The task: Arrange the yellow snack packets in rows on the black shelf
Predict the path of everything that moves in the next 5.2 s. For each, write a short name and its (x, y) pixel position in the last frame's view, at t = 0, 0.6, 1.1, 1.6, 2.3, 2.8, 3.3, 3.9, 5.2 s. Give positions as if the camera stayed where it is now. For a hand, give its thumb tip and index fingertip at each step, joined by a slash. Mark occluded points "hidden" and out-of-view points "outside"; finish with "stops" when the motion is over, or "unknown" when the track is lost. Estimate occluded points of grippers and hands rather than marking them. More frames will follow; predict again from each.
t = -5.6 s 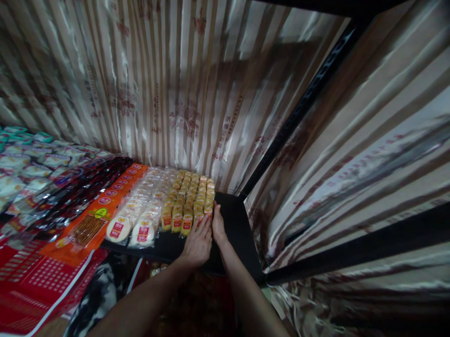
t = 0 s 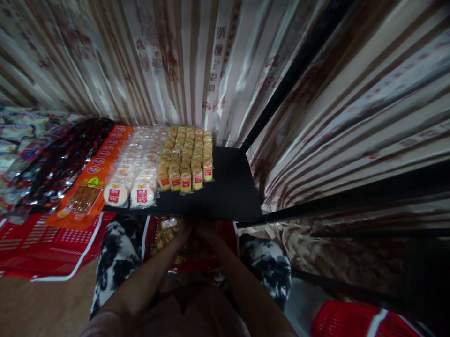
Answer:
yellow snack packet with red label: hidden hidden (191, 236) (203, 234) (219, 215) (227, 198) (233, 156) (220, 141) (216, 142)

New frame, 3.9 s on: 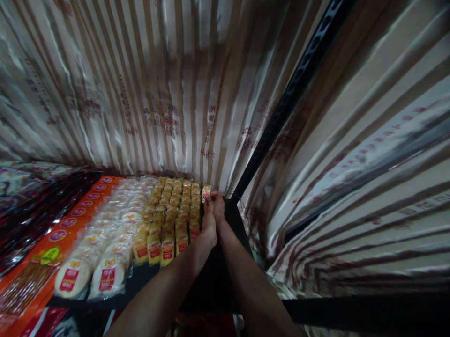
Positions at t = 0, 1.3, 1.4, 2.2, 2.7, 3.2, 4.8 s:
yellow snack packet with red label: hidden hidden hidden hidden hidden (151, 326) (198, 283)
right hand: (208, 197)/(211, 195) (212, 234)/(209, 226) (214, 255)/(211, 245) (155, 323)/(152, 306) (152, 303)/(152, 300) (159, 315)/(160, 311) (201, 295)/(199, 281)

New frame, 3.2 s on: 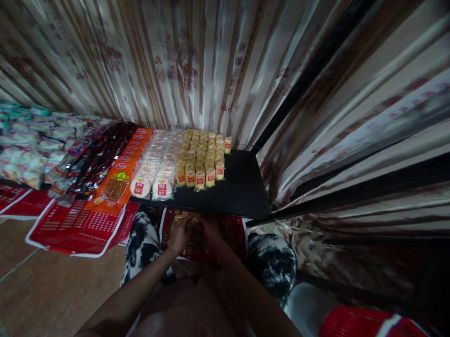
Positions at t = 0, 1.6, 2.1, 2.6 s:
yellow snack packet with red label: (192, 221) (230, 195) (239, 152) (233, 146)
left hand: (188, 229)/(191, 217) (225, 185)/(226, 179) (242, 163)/(240, 159) (238, 156)/(235, 152)
right hand: (198, 215)/(198, 215) (230, 201)/(227, 196) (238, 162)/(237, 160) (234, 154)/(232, 153)

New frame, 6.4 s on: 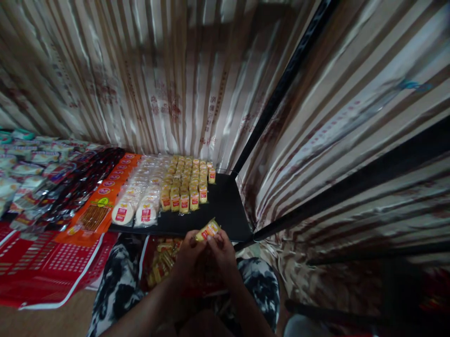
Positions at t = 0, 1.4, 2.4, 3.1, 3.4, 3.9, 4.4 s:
yellow snack packet with red label: (207, 231) (213, 177) stops
yellow snack packet with red label: hidden hidden hidden hidden hidden (169, 250) (187, 252)
left hand: (207, 240)/(202, 233) (218, 188)/(214, 184) unknown
right hand: (209, 236)/(211, 231) (215, 177)/(216, 172) (220, 191)/(221, 186) (175, 263)/(171, 256) unknown

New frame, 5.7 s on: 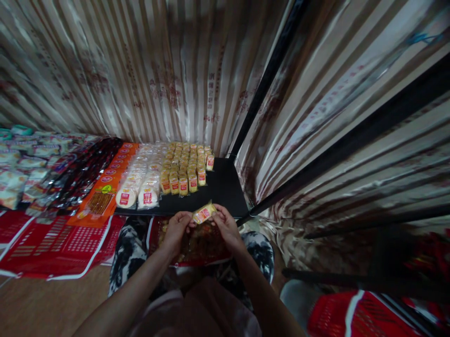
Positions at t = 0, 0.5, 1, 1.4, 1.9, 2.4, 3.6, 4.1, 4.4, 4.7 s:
yellow snack packet with red label: (204, 213) (207, 214) (215, 204) (218, 173) (211, 167) (210, 164) (210, 169) stops
left hand: (193, 214)/(193, 217) (200, 209)/(199, 203) (211, 192)/(210, 185) (217, 184)/(217, 179) (218, 179)/(217, 172) (217, 176)/(214, 169) (179, 241)/(184, 237) unknown
right hand: (212, 213)/(212, 206) (213, 218)/(211, 211) (213, 208)/(215, 197) (217, 178)/(223, 172) (213, 172)/(216, 167) (212, 164)/(212, 159) (188, 236)/(183, 234) unknown

